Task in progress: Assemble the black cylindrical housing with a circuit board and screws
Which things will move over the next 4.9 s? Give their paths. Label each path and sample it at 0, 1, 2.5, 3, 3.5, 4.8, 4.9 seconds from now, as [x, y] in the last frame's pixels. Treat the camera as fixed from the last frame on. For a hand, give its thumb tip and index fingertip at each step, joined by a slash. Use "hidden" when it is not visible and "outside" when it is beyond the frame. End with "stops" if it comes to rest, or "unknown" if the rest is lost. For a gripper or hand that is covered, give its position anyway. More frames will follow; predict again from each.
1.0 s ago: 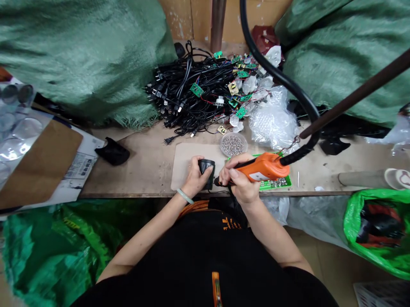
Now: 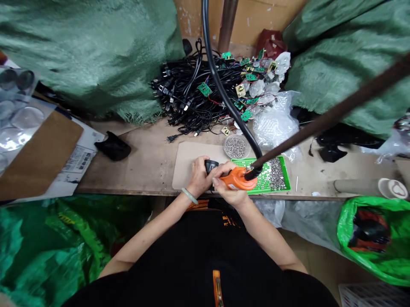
orange electric screwdriver: [236, 178] [265, 180] [221, 152] [216, 152] [266, 151] [233, 175] [229, 178]
left hand: [215, 169]/[209, 161] [217, 173]/[205, 156] [216, 177]/[206, 167] unknown
right hand: [209, 180]/[215, 180] [230, 179]/[231, 171] [187, 154]/[195, 154] [186, 154]/[195, 155] [216, 150]/[219, 146] unknown

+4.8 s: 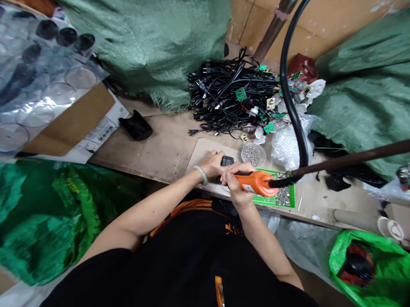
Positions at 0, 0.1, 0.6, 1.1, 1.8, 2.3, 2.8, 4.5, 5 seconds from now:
orange electric screwdriver: [253, 182] [249, 184] [264, 173] [280, 161] [297, 82] stops
black cylindrical housing: [226, 165] [227, 165] [227, 164] [223, 169] [220, 178] [225, 183] [224, 192] outside hidden
left hand: [233, 170]/[225, 163] [233, 170]/[225, 162] [231, 169]/[224, 160] [234, 167]/[221, 161] [215, 160]/[210, 170] [225, 191]/[219, 162] [227, 215]/[229, 175] unknown

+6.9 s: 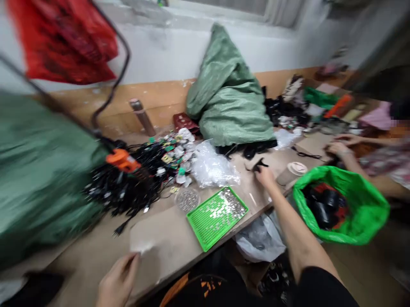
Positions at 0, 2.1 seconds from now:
black plastic housing half-shell: [259, 165] [153, 244]
left hand: [140, 259]/[142, 258] [145, 244]/[148, 236]
right hand: [255, 168]/[257, 168] [185, 131]/[184, 133]

